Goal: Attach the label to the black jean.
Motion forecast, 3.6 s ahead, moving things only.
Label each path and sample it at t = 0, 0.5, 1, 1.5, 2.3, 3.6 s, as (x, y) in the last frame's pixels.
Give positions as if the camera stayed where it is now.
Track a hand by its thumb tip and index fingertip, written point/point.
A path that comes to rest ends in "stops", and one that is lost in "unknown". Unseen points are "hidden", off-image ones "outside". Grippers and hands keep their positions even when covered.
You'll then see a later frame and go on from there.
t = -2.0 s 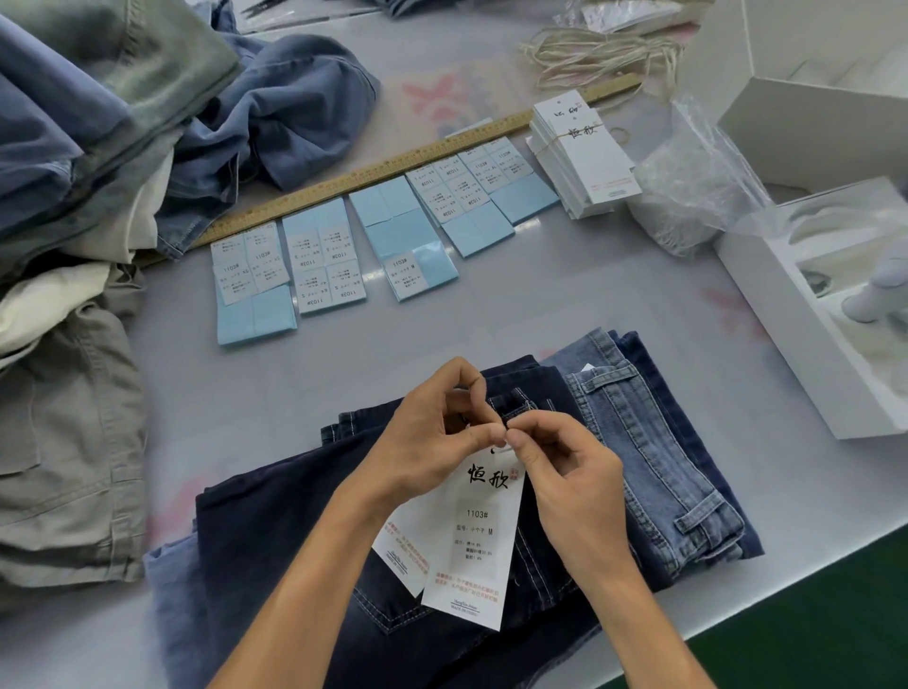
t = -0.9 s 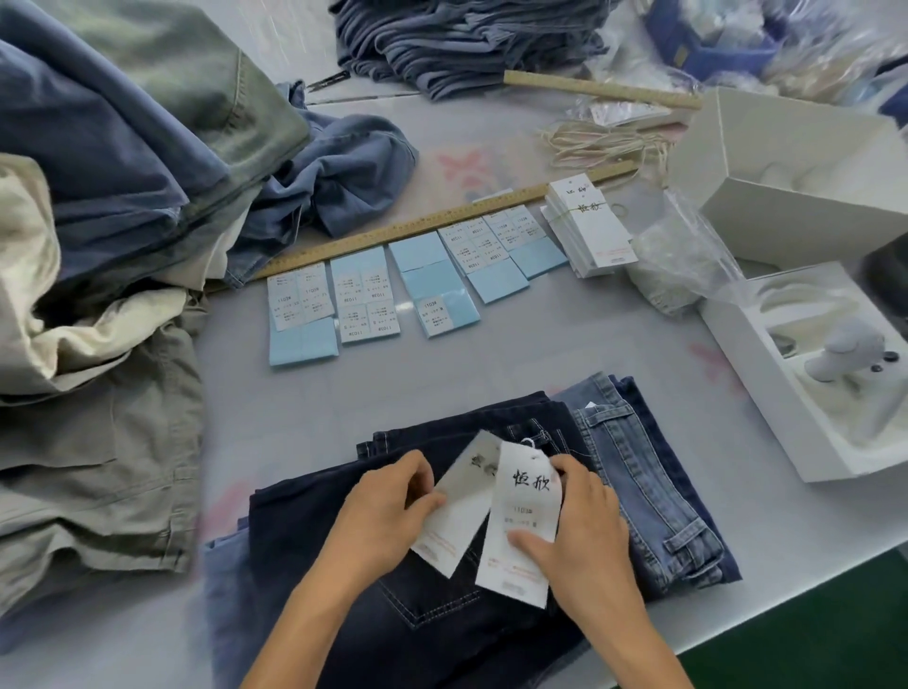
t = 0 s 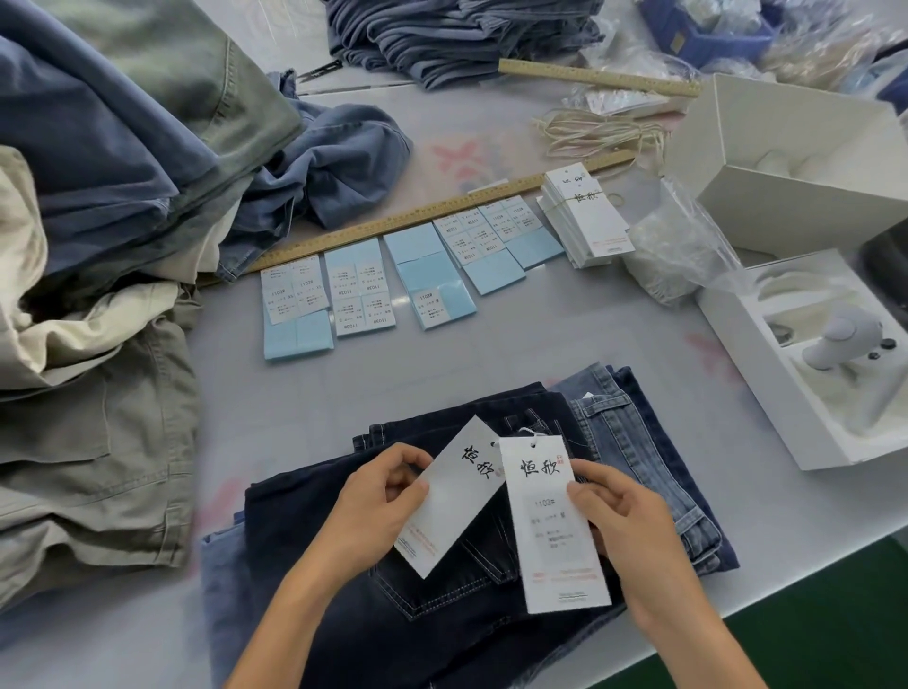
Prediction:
white hang tags on a string: (518, 514) (533, 526) (465, 544) (456, 530) (451, 522) hidden
beige pants: (36, 315) (36, 315) (36, 315) (36, 315) (36, 315) outside
left hand: (423, 478)/(436, 469) (406, 489)/(421, 478) (445, 505)/(447, 492) (449, 502)/(446, 498) (286, 542)/(261, 531) (58, 428)/(55, 413)
right hand: (570, 490)/(561, 468) (577, 493)/(565, 473) (504, 547)/(500, 523) (535, 495)/(539, 484) (536, 471)/(575, 427) outside

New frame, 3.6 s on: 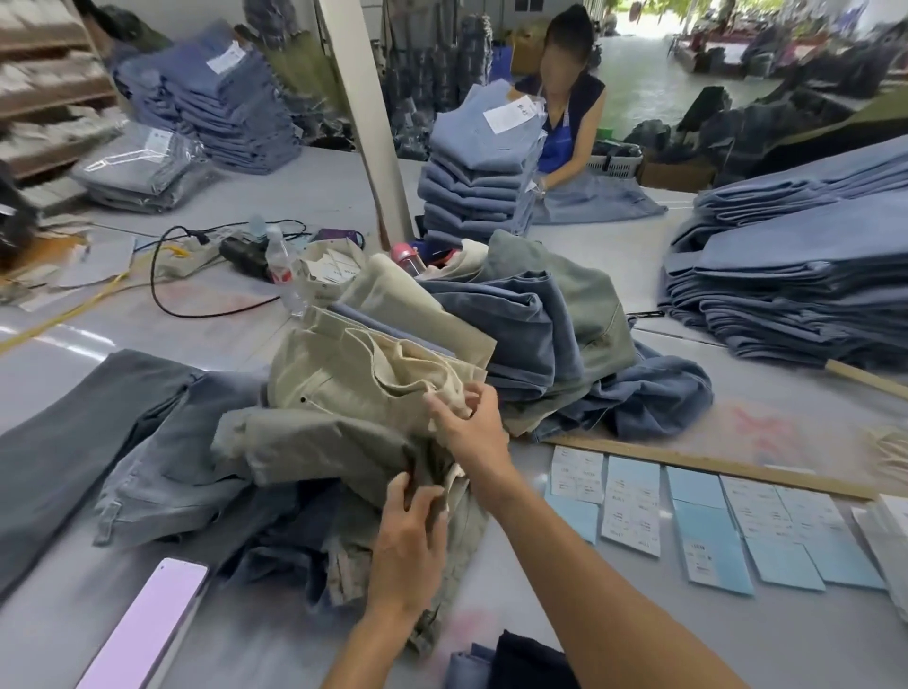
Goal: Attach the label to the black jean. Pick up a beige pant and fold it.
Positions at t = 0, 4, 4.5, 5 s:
beige pants: (376, 376) outside outside outside
right hand: (426, 396)/(450, 389) outside outside outside

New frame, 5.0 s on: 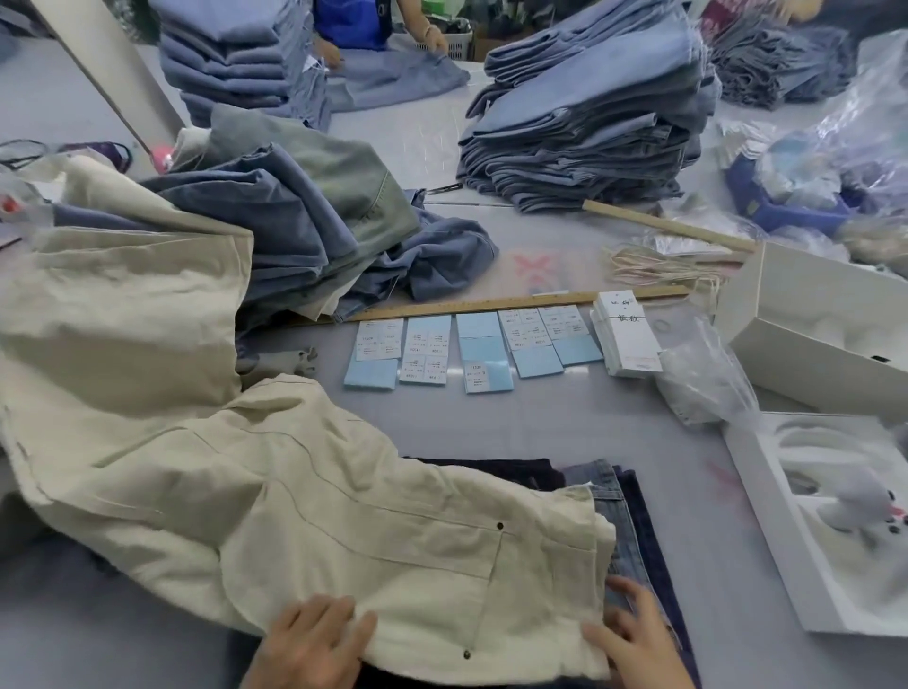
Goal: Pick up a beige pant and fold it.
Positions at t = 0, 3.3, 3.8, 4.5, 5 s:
beige pants: (291, 504) (287, 532) (25, 423) (435, 547) (460, 535)
left hand: (340, 632)/(368, 611) (72, 291)/(51, 290) unknown
right hand: (578, 633)/(595, 587) (562, 401)/(563, 373) outside (618, 490)/(628, 482) (640, 487)/(637, 470)

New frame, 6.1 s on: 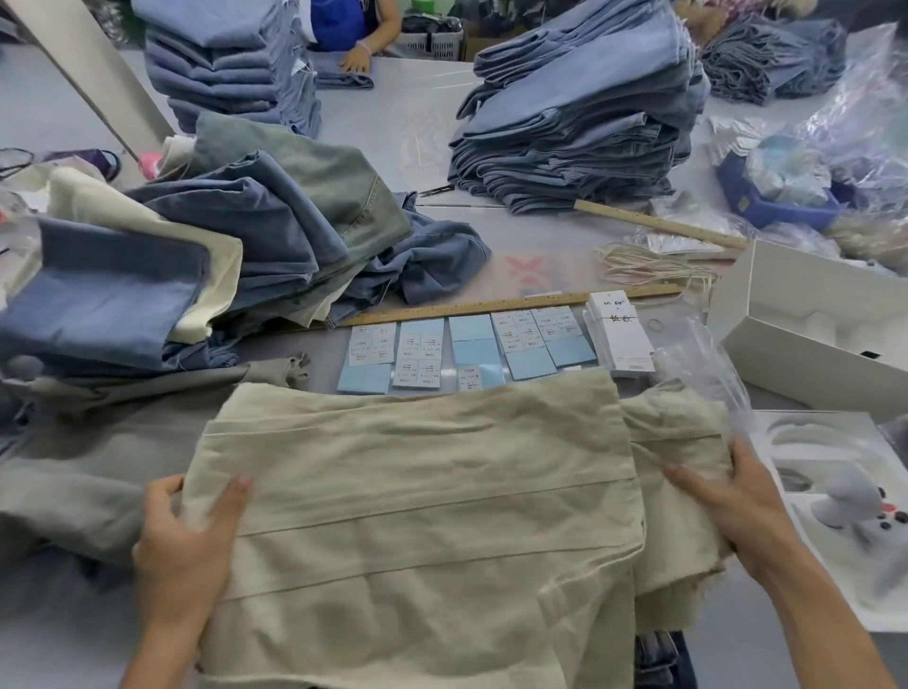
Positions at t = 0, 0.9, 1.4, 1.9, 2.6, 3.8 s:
beige pants: (447, 533) (459, 544) (490, 546) (426, 538) (359, 518) (293, 521)
left hand: (251, 479)/(200, 493) (633, 546)/(598, 496) (519, 459)/(528, 457) (130, 501)/(106, 499) (122, 416)/(106, 416) outside
right hand: (661, 468)/(690, 437) (605, 479)/(603, 446) (671, 484)/(649, 440) (695, 521)/(711, 516) (260, 421)/(220, 433) (347, 559)/(325, 544)

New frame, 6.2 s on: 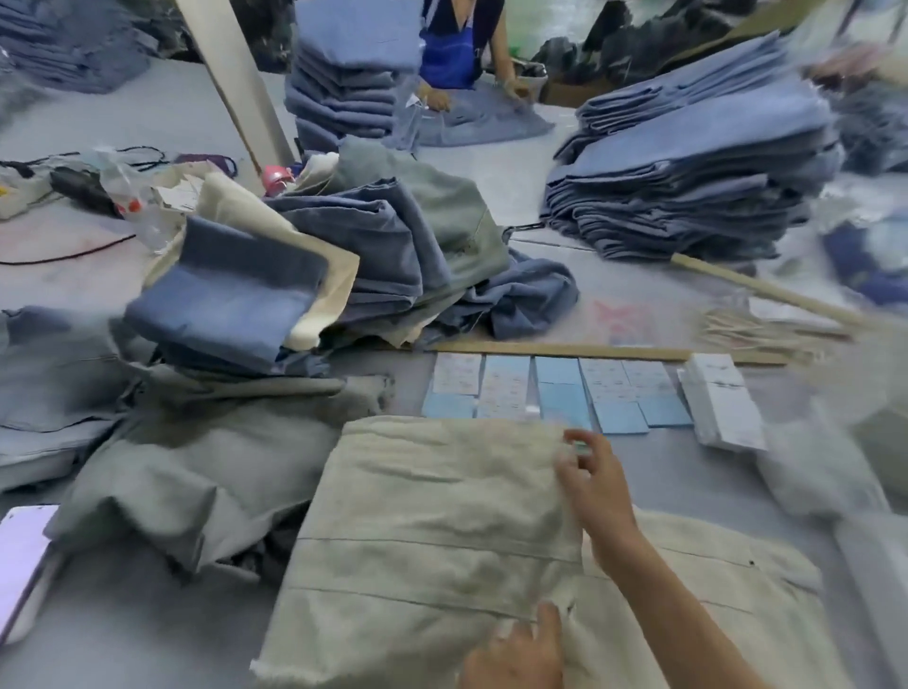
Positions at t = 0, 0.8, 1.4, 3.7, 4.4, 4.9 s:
beige pants: (504, 575) (546, 592) (588, 586) (579, 606) (549, 614) (542, 631)
left hand: (495, 526)/(502, 582) (501, 581)/(495, 538) (763, 629)/(777, 622) (561, 530)/(564, 488) (453, 542)/(428, 531) (457, 568)/(440, 522)
right hand: (559, 461)/(561, 436) (791, 654)/(852, 683) outside (635, 669)/(624, 645) (654, 562)/(653, 546) (637, 609)/(670, 567)

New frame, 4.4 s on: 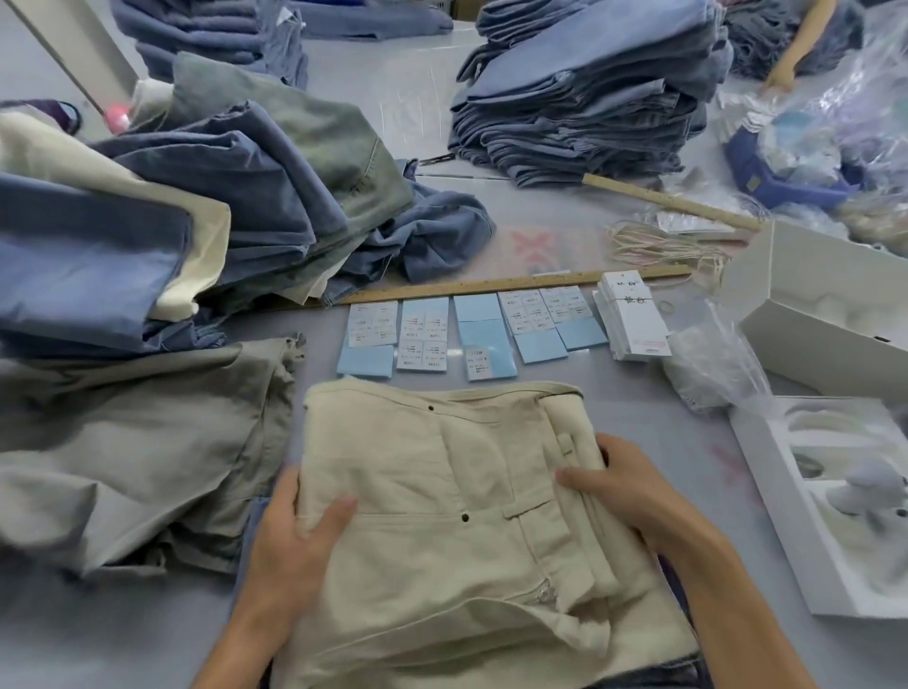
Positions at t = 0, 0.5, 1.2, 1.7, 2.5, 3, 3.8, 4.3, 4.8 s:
beige pants: (461, 540) (459, 556) (471, 568) (481, 576) (450, 535) (461, 546) (457, 544) (467, 539) (471, 534)
left hand: (357, 493)/(332, 486) (371, 515)/(349, 475) (445, 510)/(461, 509) (337, 550)/(347, 518) (415, 435)/(387, 465) (346, 426)/(332, 423) (448, 559)/(462, 548) (473, 506)/(439, 440) (452, 478)/(441, 471)
right hand: (558, 473)/(558, 458) (546, 517)/(577, 473) (553, 527)/(554, 501) (528, 498)/(523, 494) (463, 424)/(454, 435) (530, 522)/(518, 498) (502, 440)/(504, 462) (494, 428)/(466, 444) (521, 492)/(498, 474)

